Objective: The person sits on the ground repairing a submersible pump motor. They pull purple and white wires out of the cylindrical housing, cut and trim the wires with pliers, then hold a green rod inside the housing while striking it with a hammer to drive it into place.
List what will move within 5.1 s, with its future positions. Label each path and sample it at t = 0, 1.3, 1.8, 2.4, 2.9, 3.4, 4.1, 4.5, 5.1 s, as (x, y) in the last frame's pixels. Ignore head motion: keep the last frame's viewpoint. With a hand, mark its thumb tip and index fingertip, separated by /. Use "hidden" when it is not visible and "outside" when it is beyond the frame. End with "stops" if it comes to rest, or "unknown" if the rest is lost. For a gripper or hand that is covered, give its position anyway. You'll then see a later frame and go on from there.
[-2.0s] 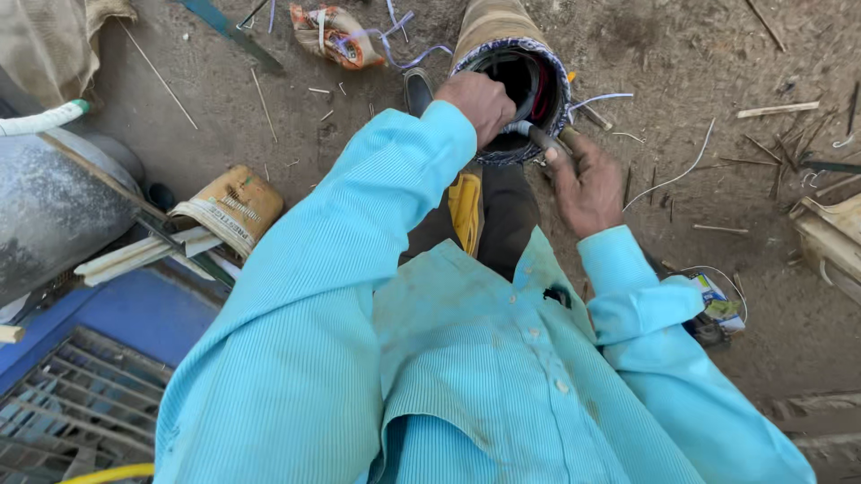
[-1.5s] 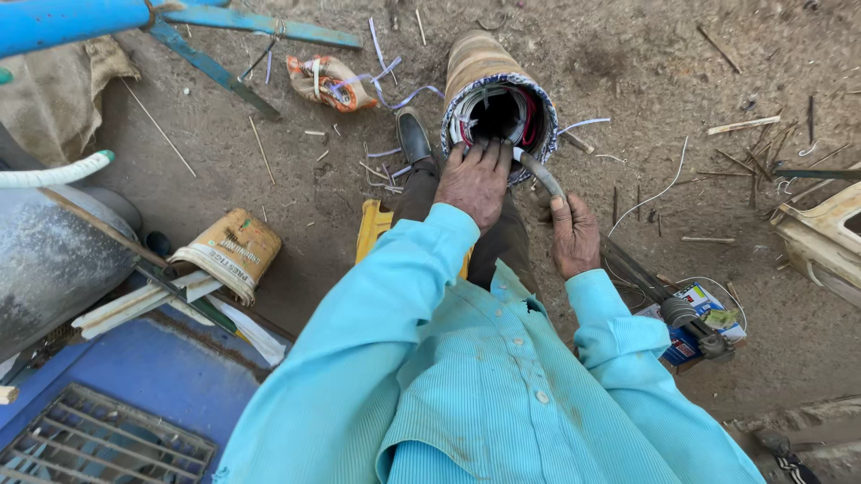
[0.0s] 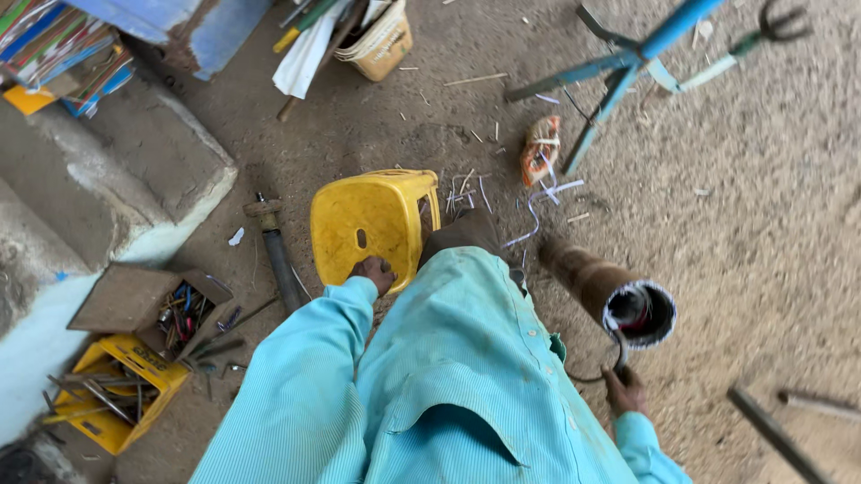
yellow plastic stool: (374, 226) (391, 194) (367, 264) stops
green rod with yellow end: (309, 19) (309, 19) (309, 19) (309, 19) (341, 21) outside (483, 7) (493, 36) (512, 145)
silver metal rod: (296, 12) (296, 12) (296, 12) outside outside hidden hidden (522, 50) (419, 41)
left hand: (403, 271)/(391, 264) (326, 64)/(316, 78) (333, 2)/(326, 10) outside outside outside outside/(502, 22) (538, 41)/(509, 60) (429, 52)/(419, 46)
right hand: (596, 350)/(603, 355) outside/(522, 12) (450, 2)/(461, 13) (461, 68)/(479, 65) (436, 41)/(452, 40) outside outside outside (522, 120)/(534, 117)

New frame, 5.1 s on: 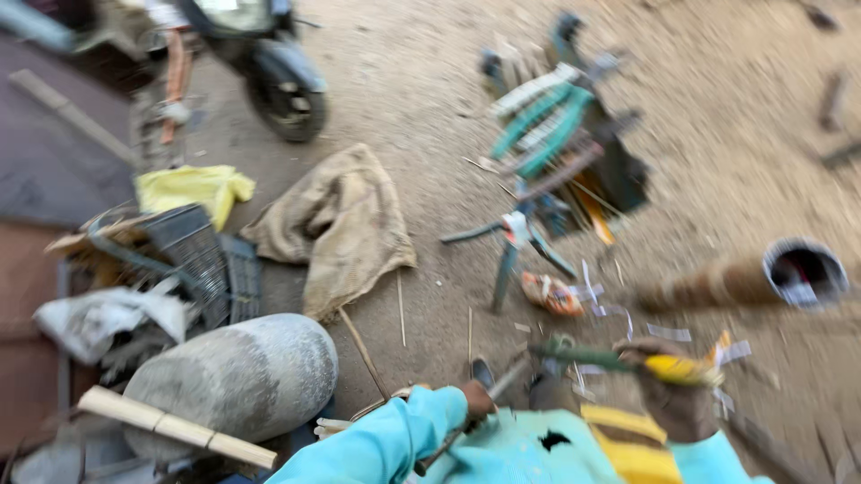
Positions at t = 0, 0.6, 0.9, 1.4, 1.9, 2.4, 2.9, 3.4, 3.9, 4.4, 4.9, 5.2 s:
green rod with yellow end: (622, 362) outside outside outside outside outside outside outside outside outside outside outside
silver metal rod: (482, 406) (566, 344) (595, 298) (692, 261) (739, 224) (754, 237) (747, 234) (789, 310) (723, 245) (713, 227) (735, 209) (787, 298)
left hand: (508, 407)/(497, 412) (529, 373)/(513, 381) (577, 343)/(551, 354) (658, 303)/(639, 311) (710, 255)/(677, 269) (728, 271)/(700, 282) (728, 266)/(703, 272) (762, 327)/(732, 326) (725, 194)/(701, 209) (731, 188)/(715, 198) (744, 213)/(720, 219) (759, 322)/(732, 318)
right hand: (629, 361)/(624, 348) outside unknown

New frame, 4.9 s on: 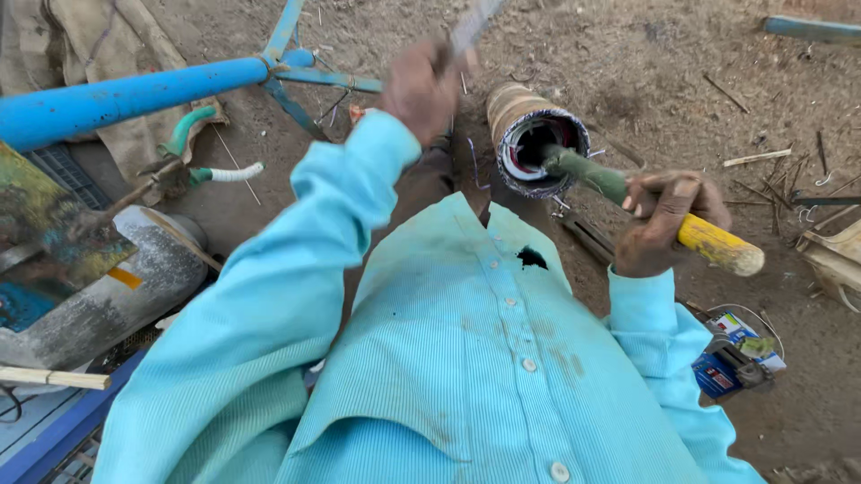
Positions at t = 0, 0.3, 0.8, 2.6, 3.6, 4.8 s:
green rod with yellow end: (643, 202) (631, 220) (674, 222) (663, 197) (637, 234) (662, 111)
silver metal rod: (457, 47) (535, 163) hidden (381, 65) (509, 108) (562, 182)
left hand: (470, 52)/(457, 56) (497, 198)/(483, 187) unknown
right hand: (693, 181)/(664, 190) (673, 181)/(647, 199) (760, 222)/(705, 224) (716, 170)/(664, 189) (686, 219)/(648, 234) (625, 82)/(637, 119)

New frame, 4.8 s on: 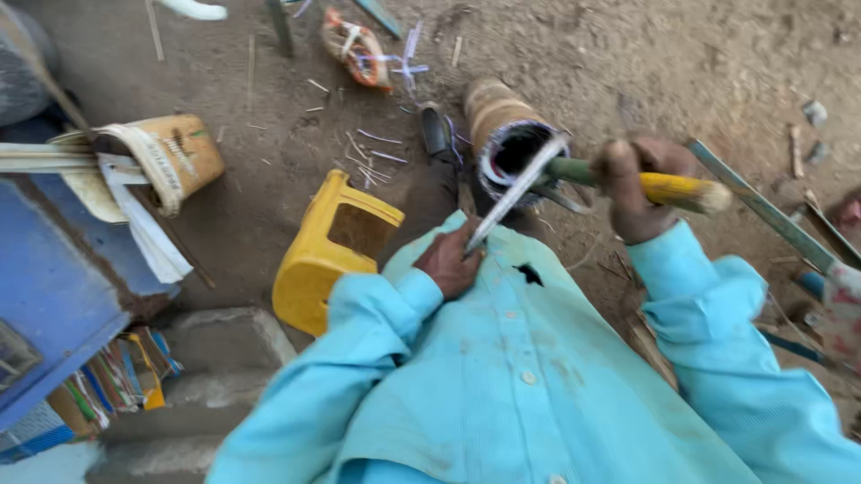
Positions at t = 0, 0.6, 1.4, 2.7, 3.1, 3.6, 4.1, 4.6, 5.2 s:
green rod with yellow end: (626, 181) (623, 191) (650, 150) (554, 97) (526, 107) (521, 134) (506, 131) (502, 126) (503, 148)
silver metal rod: (511, 199) (419, 97) (432, 132) (374, 295) (521, 169) (432, 246) (452, 284) (519, 162) (527, 161)
left hand: (477, 238)/(478, 207) (421, 154)/(417, 136) (458, 211)/(434, 185) (375, 269)/(383, 270) (549, 236)/(534, 231) (484, 246)/(485, 250) (460, 270)/(465, 275) (566, 210)/(560, 213) (562, 207)/(550, 211)
right hand: (614, 142)/(602, 177) (644, 158)/(622, 184) (671, 108)/(654, 144) (528, 77)/(554, 97) (483, 95)/(512, 104) (489, 157)/(521, 145) (470, 136)/(503, 132) (465, 141)/(501, 136) (476, 186)/(500, 163)

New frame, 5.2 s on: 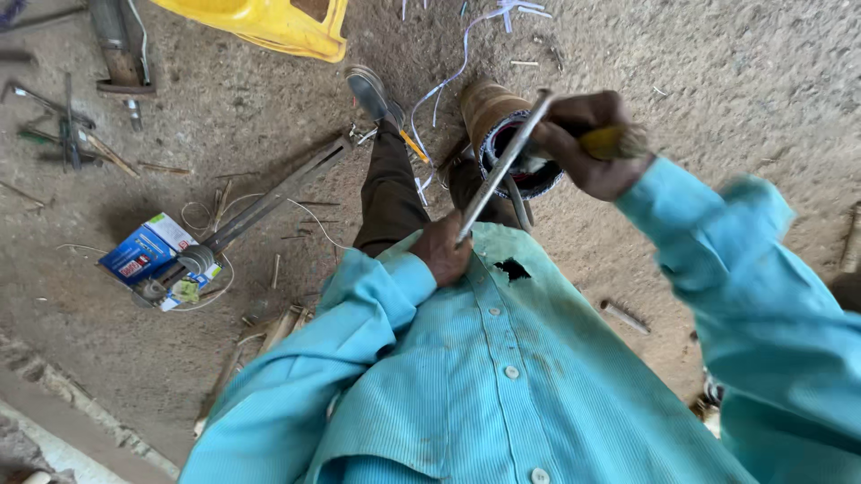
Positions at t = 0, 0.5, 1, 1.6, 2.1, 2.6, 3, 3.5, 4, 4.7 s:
green rod with yellow end: (581, 142) (603, 246) (551, 267) (511, 272) (451, 232) (480, 228) (506, 250) (539, 192) (516, 350) (505, 445)
silver metal rod: (500, 168) (501, 197) (471, 188) outside (537, 119) (503, 54) (426, 136) (443, 124) outside outside
left hand: (463, 215)/(451, 205) (421, 186)/(419, 162) (416, 186)/(423, 169) outside (466, 31)/(488, 31) (417, 8)/outside (358, 97)/(369, 86) (373, 115)/(376, 105) (372, 17)/(342, 1) (364, 42)/(336, 28)
right hand: (537, 123)/(550, 142) (643, 224)/(616, 245) (579, 259)/(551, 254) (529, 318)/(510, 285) (459, 254)/(448, 229) (484, 213)/(473, 206) (517, 236)/(494, 232) (549, 170)/(525, 175) (541, 463)/(507, 426) outside

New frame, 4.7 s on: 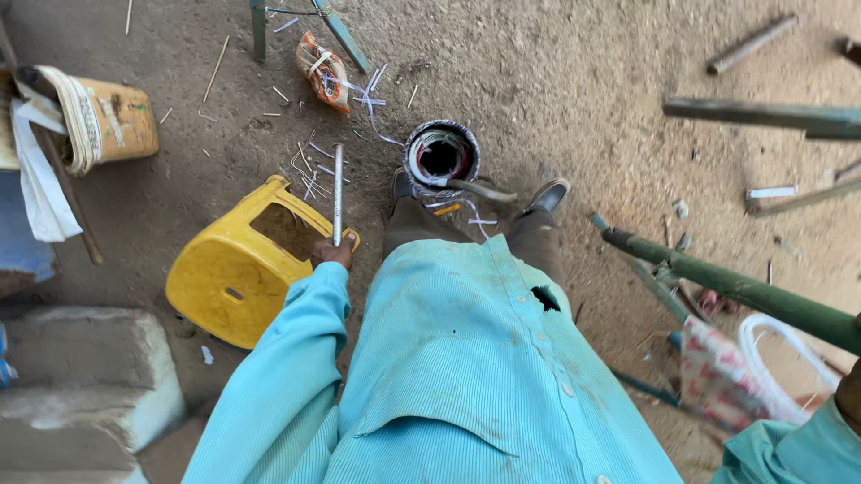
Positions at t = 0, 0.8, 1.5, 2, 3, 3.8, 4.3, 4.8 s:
green rod with yellow end: (747, 293) (821, 28) (421, 67) (380, 93) (386, 98) (392, 126) (355, 165) (335, 204)
silver metal rod: (338, 199) (437, 274) (429, 247) (406, 233) (453, 196) (439, 169) (600, 274) (579, 206)
left hand: (359, 224)/(346, 237) (476, 279)/(476, 300) (482, 252)/(497, 264) (464, 247)/(460, 255) (451, 218)/(455, 226) (509, 136)/(513, 145) (582, 326)/(593, 323) (571, 191)/(567, 195)
right hand: outside/(826, 338) outside (395, 17)/(413, 34) (353, 90)/(389, 82) (369, 102)/(394, 70) (372, 141)/(383, 115) (341, 193)/(350, 156) (334, 233)/(335, 205)

